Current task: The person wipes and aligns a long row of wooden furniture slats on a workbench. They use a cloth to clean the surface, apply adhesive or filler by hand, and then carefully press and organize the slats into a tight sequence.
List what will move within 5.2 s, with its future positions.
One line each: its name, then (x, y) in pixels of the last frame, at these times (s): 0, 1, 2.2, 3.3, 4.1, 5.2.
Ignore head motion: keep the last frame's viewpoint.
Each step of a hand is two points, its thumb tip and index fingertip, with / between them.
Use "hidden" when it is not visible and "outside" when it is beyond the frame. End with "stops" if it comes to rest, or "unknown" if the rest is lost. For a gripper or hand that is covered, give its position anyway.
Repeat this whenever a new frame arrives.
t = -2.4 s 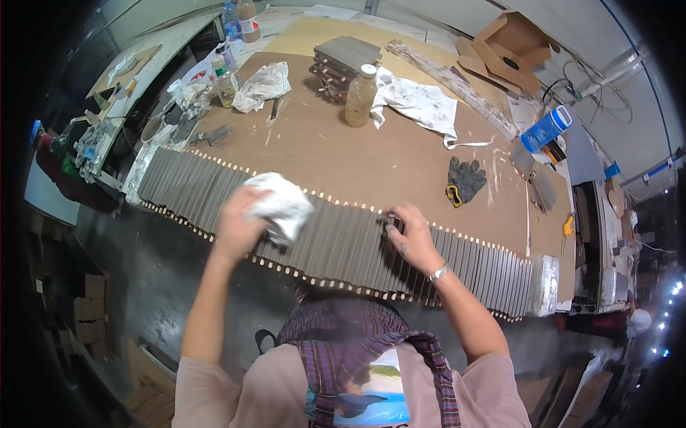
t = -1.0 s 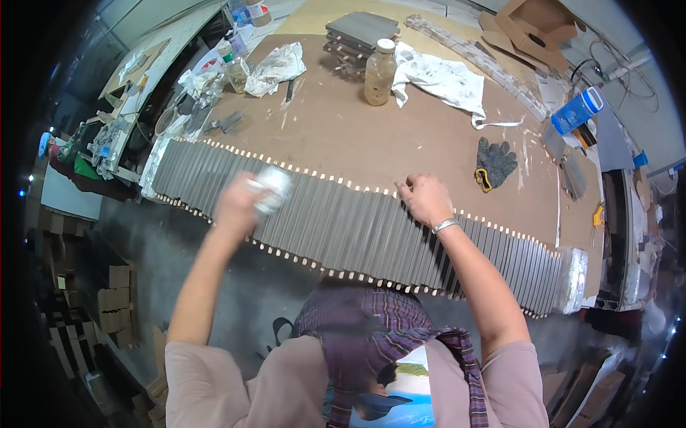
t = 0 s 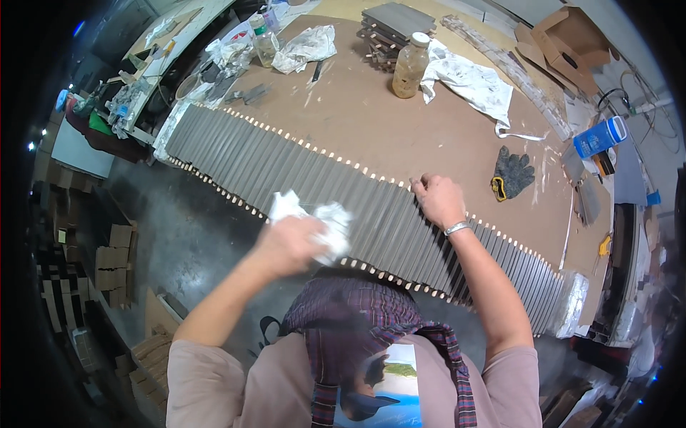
white wiping cloth: (317, 226) (291, 136) (245, 263) (248, 265) (288, 185) (297, 159)
left hand: (295, 230)/(307, 228) (270, 136)/(291, 118) (227, 262)/(230, 249) (234, 262)/(235, 251) (267, 181)/(282, 167) (252, 164)/(264, 153)
right hand: (412, 181)/(423, 191) (410, 183)/(418, 191) (376, 174)/(378, 177) (367, 164)/(367, 164) (477, 261)/(468, 267) (374, 259)/(373, 230)

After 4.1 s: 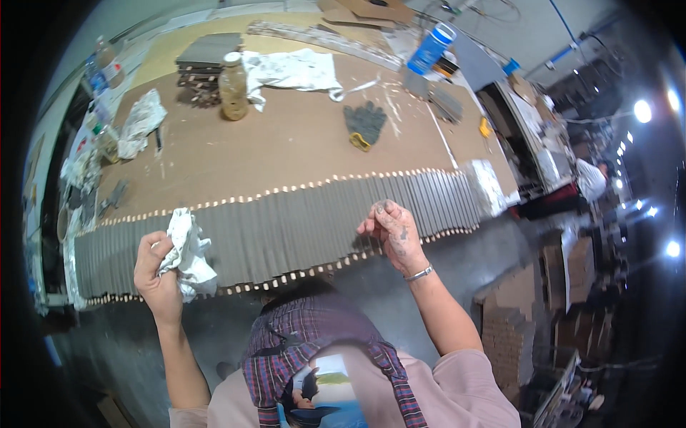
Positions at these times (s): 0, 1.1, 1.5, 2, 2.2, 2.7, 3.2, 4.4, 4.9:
white wiping cloth: (189, 254) (182, 227) (180, 225) (153, 231) (87, 220) (72, 254) (101, 260) (135, 287) (123, 305)
left hand: (170, 262)/(175, 241) (150, 256)/(154, 240) (156, 245)/(162, 230) (141, 249)/(141, 243) (91, 242)/(95, 232) (74, 274)/(69, 258) (103, 299)/(104, 285) (151, 318)/(157, 308) (127, 310)/(122, 301)
right hand: (377, 208)/(374, 217) (296, 265)/(278, 243) (267, 258)/(261, 225) (269, 254)/(268, 223) (269, 256)/(266, 225) (274, 255)/(268, 224) (275, 254)/(268, 224) (270, 256)/(264, 225) (269, 257)/(262, 226)

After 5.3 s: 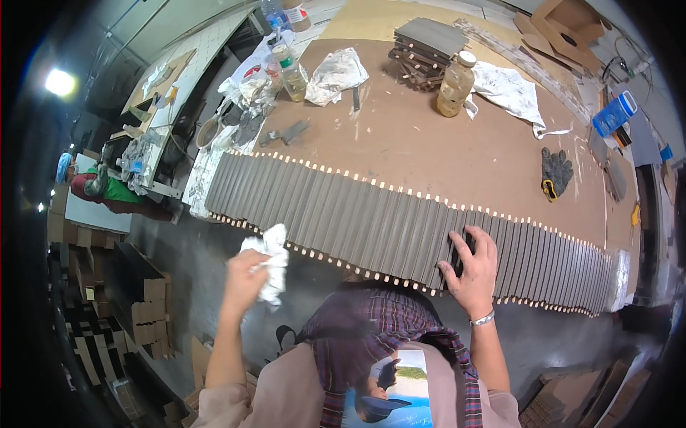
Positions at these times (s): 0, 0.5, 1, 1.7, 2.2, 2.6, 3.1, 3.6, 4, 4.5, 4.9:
white wiping cloth: (271, 262) (253, 248) (241, 140) (220, 231) (219, 200) (301, 181) (295, 164) (204, 153) (235, 156) (277, 175) (218, 195)
left hand: (268, 265)/(274, 254) (247, 247)/(249, 229) (235, 148)/(240, 143) (202, 226)/(211, 221) (198, 210)/(207, 203) (261, 197)/(271, 193) (249, 153)/(256, 147) (188, 159)/(191, 140) (199, 158)/(194, 142) (235, 175)/(243, 166) (190, 181)/(199, 174)
right hand: (443, 264)/(455, 235) (442, 264)/(455, 233) (380, 218)/(392, 193) (382, 216)/(395, 194) (380, 215)/(397, 195) (386, 216)/(399, 196) (377, 216)/(394, 196) stops

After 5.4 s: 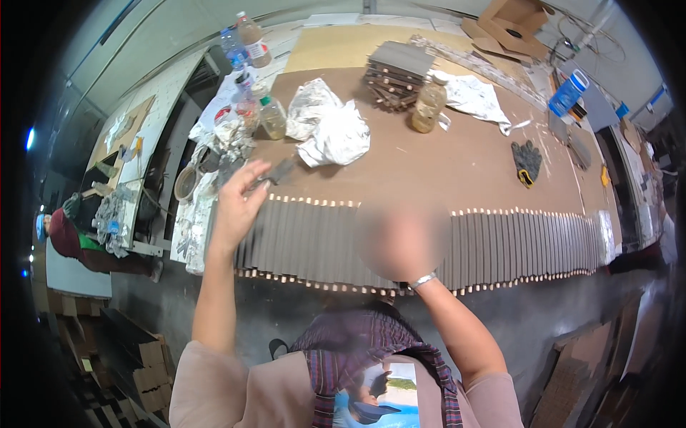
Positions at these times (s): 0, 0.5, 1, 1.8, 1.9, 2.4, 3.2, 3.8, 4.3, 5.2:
row of gray wooden slats: (399, 250) (399, 250) (399, 250) (461, 237) (466, 237) (476, 239) (514, 242) (536, 239) (529, 237) (545, 247)
left hand: (264, 190)/(265, 165) (288, 223)/(277, 197) (281, 213)/(264, 192) (277, 198)/(246, 198) (278, 193)/(250, 196) (320, 199)/(282, 199) (539, 256)/(550, 222) (569, 262)/(578, 234) (546, 264)/(557, 232) (590, 221)/(587, 210)
right hand: (380, 233)/(385, 218) (362, 231)/(367, 212) (471, 226)/(489, 204) (578, 237)/(580, 240) (579, 235)/(579, 242) (587, 230)/(576, 232) (596, 246)/(598, 240) (596, 254)/(604, 249) (586, 237)/(600, 228) (593, 253)/(592, 259)

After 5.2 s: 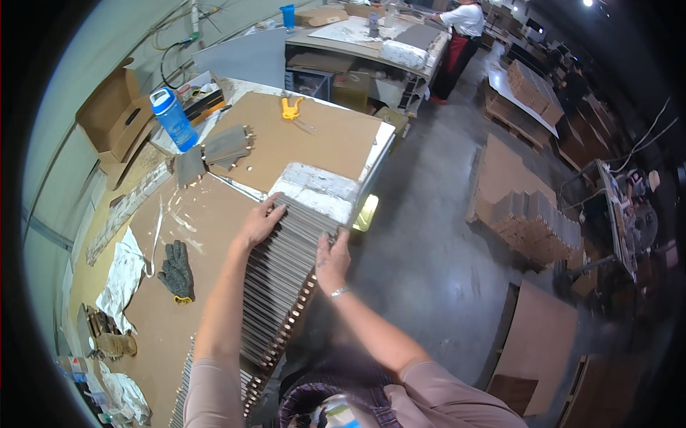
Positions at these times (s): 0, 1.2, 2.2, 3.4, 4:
row of gray wooden slats: (263, 316) (249, 330) (226, 357) (217, 394) (242, 346)
left hand: (285, 208)/(279, 195) (282, 241)/(270, 207) (263, 317)/(234, 277) (197, 398)/(180, 373) (221, 300)/(225, 300)
right hand: (323, 233)/(337, 229) (329, 237)/(333, 234) (344, 269)/(351, 253) (282, 334)/(305, 309) (268, 323)/(285, 315)

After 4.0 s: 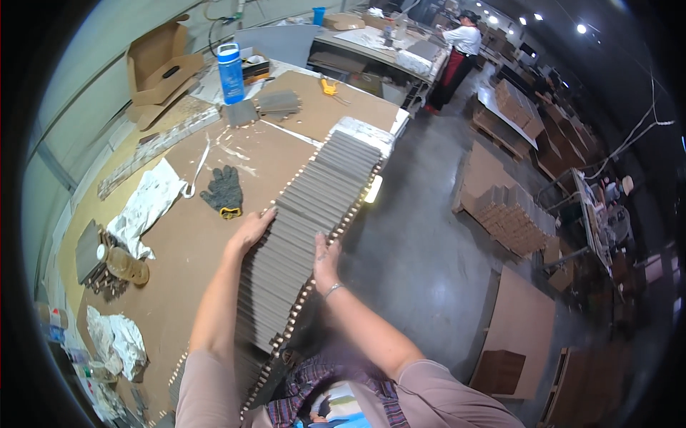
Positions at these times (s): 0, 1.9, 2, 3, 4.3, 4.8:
row of gray wooden slats: (281, 262) (255, 336) (255, 336) (244, 338) (210, 388) (210, 387)
left hand: (273, 210)/(266, 221) outside/(190, 424) (203, 427)/(194, 420) (198, 422)/(179, 414) outside outside
right hand: (315, 233)/(324, 235) (248, 281)/(259, 284) (247, 282)/(258, 284) (254, 285)/(253, 254) (241, 382)/(221, 353) (256, 423)/(263, 403)

